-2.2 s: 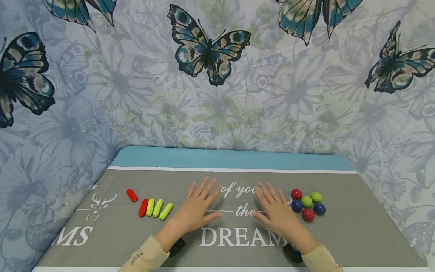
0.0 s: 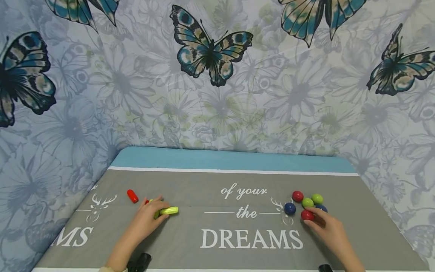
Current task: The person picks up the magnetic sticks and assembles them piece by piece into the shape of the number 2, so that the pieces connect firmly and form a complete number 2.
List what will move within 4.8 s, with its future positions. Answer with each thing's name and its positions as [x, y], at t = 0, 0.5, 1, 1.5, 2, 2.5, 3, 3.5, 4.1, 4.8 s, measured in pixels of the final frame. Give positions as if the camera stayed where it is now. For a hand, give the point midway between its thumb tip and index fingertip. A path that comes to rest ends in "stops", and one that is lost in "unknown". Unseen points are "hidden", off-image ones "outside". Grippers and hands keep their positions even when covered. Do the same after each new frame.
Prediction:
yellow-green magnetic stick: [169, 211] [199, 203] [222, 207] [226, 209] [228, 211] [229, 207] stops
red magnetic ball: [307, 216] [278, 204] [245, 208] [240, 211] [242, 213] [242, 208] stops
left hand: [165, 211] [193, 204] [217, 208] [221, 211] [222, 212] [223, 208] [222, 207] [221, 207] stops
right hand: [299, 215] [271, 203] [238, 208] [233, 211] [232, 211] [231, 208] [233, 207] [234, 206] [235, 206] [240, 204]

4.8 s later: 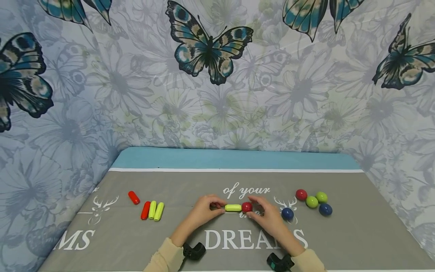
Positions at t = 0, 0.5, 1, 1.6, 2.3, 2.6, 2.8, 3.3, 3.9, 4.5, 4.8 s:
blue magnetic ball: [287, 215] [287, 215] [287, 213] [259, 200] [243, 191] stops
left hand: [221, 208] [222, 209] [223, 209] [223, 209] [223, 209] [223, 209] [223, 209] [223, 209] [224, 204] [238, 190] [241, 192]
right hand: [242, 205] [279, 208] [281, 213] [252, 200] [237, 191] [237, 191] [238, 192] [243, 192] [241, 206] stops

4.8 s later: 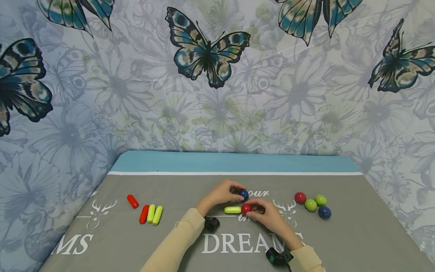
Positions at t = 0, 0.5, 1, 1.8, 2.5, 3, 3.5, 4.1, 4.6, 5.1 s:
blue magnetic ball: [243, 195] [225, 194] [215, 204] [220, 206] stops
red magnetic stick: [144, 214] [144, 214] [144, 214] [144, 214] [144, 214] [144, 214] [144, 214] [146, 211] [146, 210] [162, 199]
left hand: [239, 194] [222, 193] [211, 204] [216, 205] [215, 205] [184, 201] [138, 204] [142, 211] [143, 210] [158, 199]

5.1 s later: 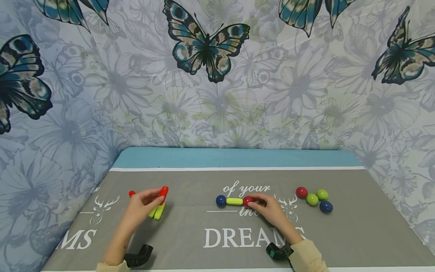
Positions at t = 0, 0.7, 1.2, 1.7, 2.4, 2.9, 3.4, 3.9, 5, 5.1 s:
red magnetic stick: [162, 195] [237, 218] [247, 217] [248, 214] [247, 214] stops
red magnetic ball: [301, 193] [301, 193] [301, 193] [301, 193] [301, 193] [300, 190] [279, 197] [254, 228] [246, 225] [247, 226]
green magnetic ball: [312, 199] [312, 199] [312, 199] [312, 199] hidden hidden [307, 196] [296, 192] stops
left hand: [159, 195] [231, 215] [241, 214] [242, 212] [241, 212] [240, 211] stops
right hand: [242, 201] [242, 200] [242, 200] [243, 198] [292, 187] [293, 188] [275, 197] [249, 224] [242, 221] [242, 222]

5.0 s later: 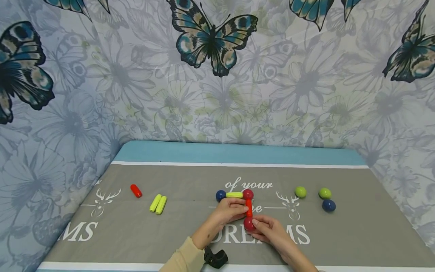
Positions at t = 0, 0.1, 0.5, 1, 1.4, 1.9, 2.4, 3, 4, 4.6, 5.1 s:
red magnetic stick: [136, 191] [136, 191] [136, 191] [136, 191] [136, 191] [135, 189] [132, 191] [178, 186] [233, 221] [235, 221] [235, 217]
left hand: [242, 206] [242, 206] [241, 207] [189, 188] [127, 182] [129, 187] [125, 190] [171, 185] [227, 220] [227, 221] [227, 217]

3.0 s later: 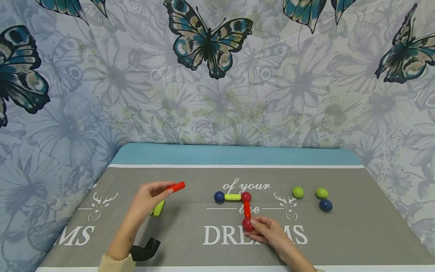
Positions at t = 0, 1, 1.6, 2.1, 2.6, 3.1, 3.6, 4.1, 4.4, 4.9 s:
yellow-green magnetic stick: [233, 197] [233, 197] [233, 197] [232, 192] [233, 188] stops
red magnetic ball: [246, 197] [246, 197] [246, 197] [245, 192] [246, 188] stops
blue magnetic ball: [220, 197] [220, 197] [220, 197] [219, 193] [220, 188] stops
red magnetic stick: [247, 210] [247, 210] [247, 210] [247, 204] [247, 199] stops
red magnetic ball: [248, 224] hidden [248, 224] [248, 219] [248, 213] stops
red magnetic stick: [176, 187] [231, 222] [233, 222] [233, 219] [233, 213] stops
left hand: [168, 187] [225, 221] [225, 222] [225, 218] [226, 212] stops

